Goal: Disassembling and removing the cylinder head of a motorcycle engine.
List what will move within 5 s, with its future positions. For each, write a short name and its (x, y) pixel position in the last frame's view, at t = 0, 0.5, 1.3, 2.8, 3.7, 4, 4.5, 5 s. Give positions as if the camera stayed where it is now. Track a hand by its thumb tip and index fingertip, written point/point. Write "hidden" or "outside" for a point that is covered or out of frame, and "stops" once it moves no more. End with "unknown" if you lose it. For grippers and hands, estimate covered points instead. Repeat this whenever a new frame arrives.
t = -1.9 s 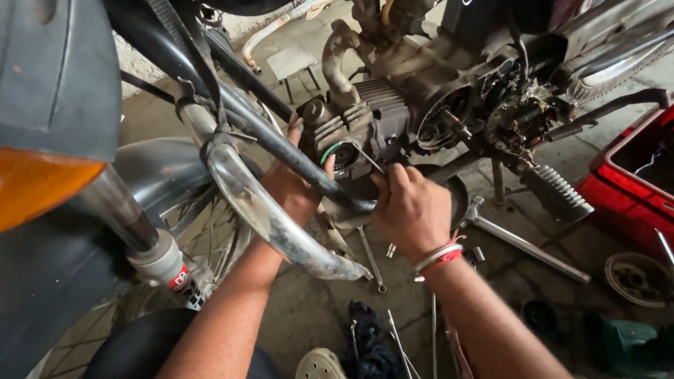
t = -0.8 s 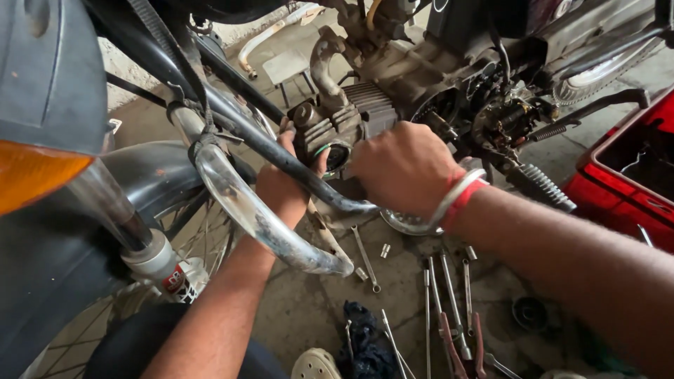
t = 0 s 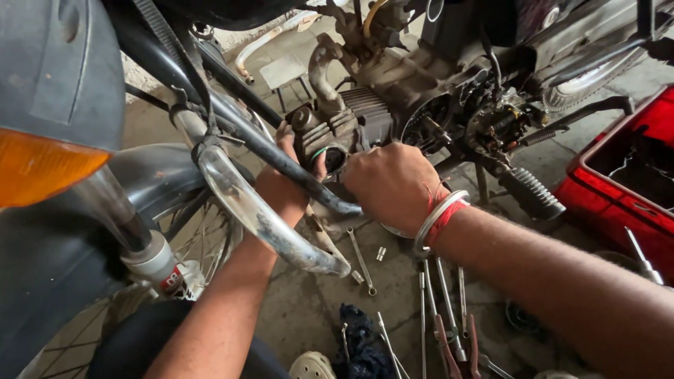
small thin screwdriver: (353, 161) (365, 157) (364, 172) (363, 168) (363, 171) (365, 172) (364, 169) (349, 160)
right hand: (367, 184)/(372, 185) (381, 185)/(389, 180) (363, 182)/(376, 179) (366, 174)/(366, 170) (369, 181)/(368, 174) (370, 181)/(374, 180) (362, 173)/(369, 172) (347, 157)/(367, 174)

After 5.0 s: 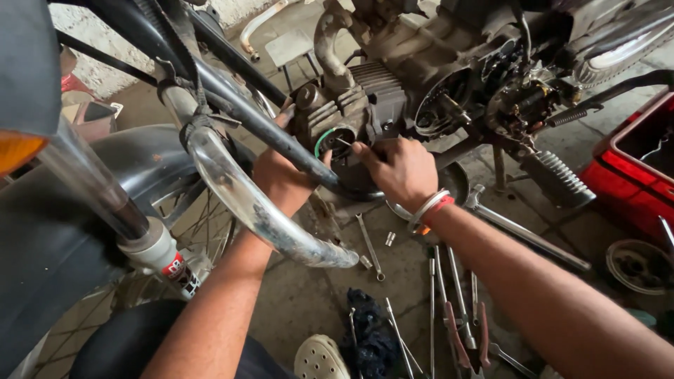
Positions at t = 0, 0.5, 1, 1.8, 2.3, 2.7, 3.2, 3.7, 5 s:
left hand: (331, 155)/(287, 107) (332, 160)/(279, 108) (325, 155)/(281, 104) (321, 150)/(283, 104) (328, 153)/(282, 98) (332, 155)/(284, 100) (340, 154)/(290, 96) (322, 152)/(282, 107) (327, 139)/(292, 111)
right hand: (354, 145)/(375, 163) (354, 144)/(375, 158) (362, 149)/(373, 154) (354, 144)/(373, 163) (349, 142)/(372, 160) (347, 144)/(365, 161) (348, 146)/(370, 184) (352, 148)/(374, 175) (372, 150)/(379, 149)

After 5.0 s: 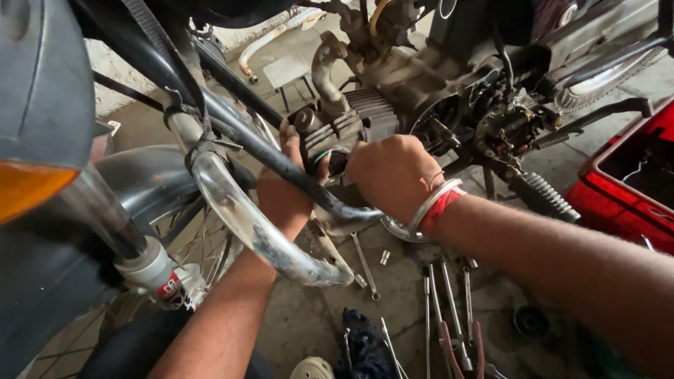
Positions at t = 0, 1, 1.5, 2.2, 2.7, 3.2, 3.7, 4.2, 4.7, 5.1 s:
left hand: (325, 158)/(293, 132) (326, 163)/(289, 129) (317, 163)/(289, 131) (327, 159)/(295, 130) (329, 161)/(297, 130) (326, 159)/(296, 129) (326, 160)/(296, 130) (323, 163)/(289, 132) (324, 174)/(289, 132) (323, 163)/(290, 132)
right hand: (368, 170)/(375, 170) (373, 159)/(375, 160) (376, 160)/(385, 161) (385, 190)/(395, 189) (374, 188)/(379, 177) (377, 184)/(380, 174) (353, 173)/(375, 181) (352, 169)/(376, 182) (352, 168)/(375, 184) (348, 170)/(368, 183)

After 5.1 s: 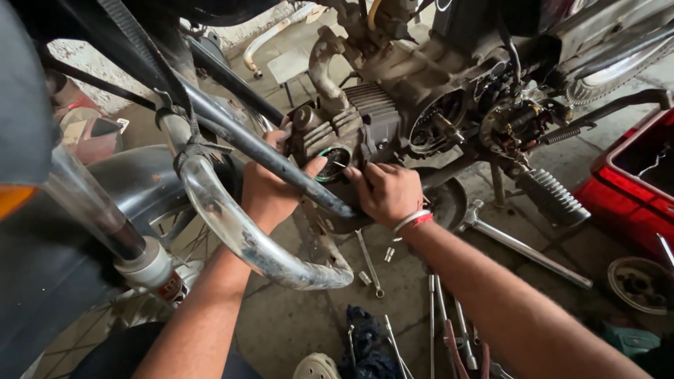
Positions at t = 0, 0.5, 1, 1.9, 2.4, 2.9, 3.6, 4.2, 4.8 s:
small thin screwdriver: (348, 168) (341, 163) (342, 163) (343, 163) (366, 186) (356, 186) (352, 196) (359, 188) (366, 155)
left hand: (322, 165)/(287, 134) (325, 176)/(292, 131) (325, 171)/(294, 128) (323, 189)/(287, 134) (314, 184)/(287, 134) (310, 190)/(288, 131) (323, 175)/(293, 131) (323, 172)/(288, 128) (318, 175)/(284, 130)
right hand: (348, 171)/(369, 184) (341, 166)/(362, 187) (343, 162)/(363, 186) (344, 163)/(356, 181) (366, 199)/(374, 195) (363, 209)/(352, 184) (356, 197)/(349, 191) (362, 195)/(360, 183) (363, 160)/(362, 162)

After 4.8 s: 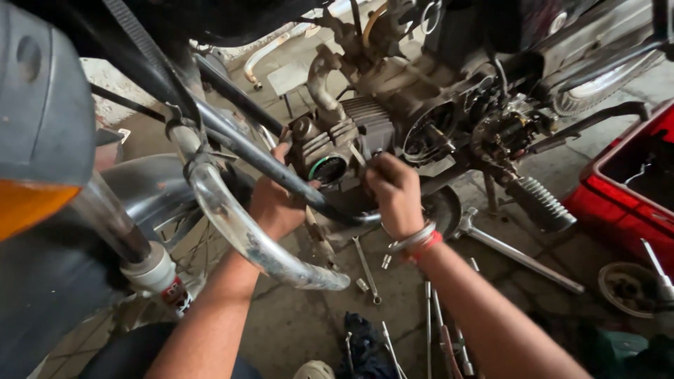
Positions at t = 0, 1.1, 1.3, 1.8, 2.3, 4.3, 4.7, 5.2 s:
small thin screwdriver: (365, 165) (343, 182) (340, 180) (330, 184) (371, 196) hidden hidden (421, 355)
left hand: (319, 184)/(286, 141) (320, 184)/(283, 142) (319, 184)/(283, 142) (324, 190)/(293, 154) (331, 197)/(282, 143) (343, 197)/(298, 149) (324, 180)/(267, 128) (308, 185)/(274, 139)
right hand: (362, 170)/(361, 172) (345, 183)/(351, 200) (343, 180)/(348, 195) (333, 184)/(330, 190) (375, 198)/(375, 219) outside (441, 314)/(445, 321) outside

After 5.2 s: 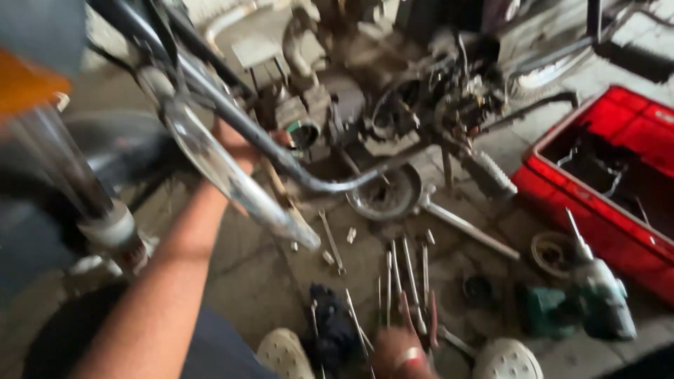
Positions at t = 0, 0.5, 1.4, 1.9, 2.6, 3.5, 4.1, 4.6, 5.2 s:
long screwdriver with green handle: hidden hidden (410, 225) (401, 280) (396, 242) (418, 207) (416, 215) (401, 204) (382, 121)
left hand: (277, 135)/(240, 86) (298, 135)/(247, 85) (296, 130)/(249, 101) (394, 286)/(387, 266) (366, 193)/(356, 168) (367, 157)/(350, 147) (379, 171)/(374, 152) (389, 182)/(377, 173) (245, 202)/(247, 194)
right hand: (381, 344)/(386, 343) (394, 336)/(385, 318) (413, 241)/(393, 219) (406, 300)/(405, 290) (412, 250)/(414, 247) (438, 208)/(437, 220) (435, 209)/(439, 239) (407, 219)/(409, 206) (388, 125)/(381, 128)

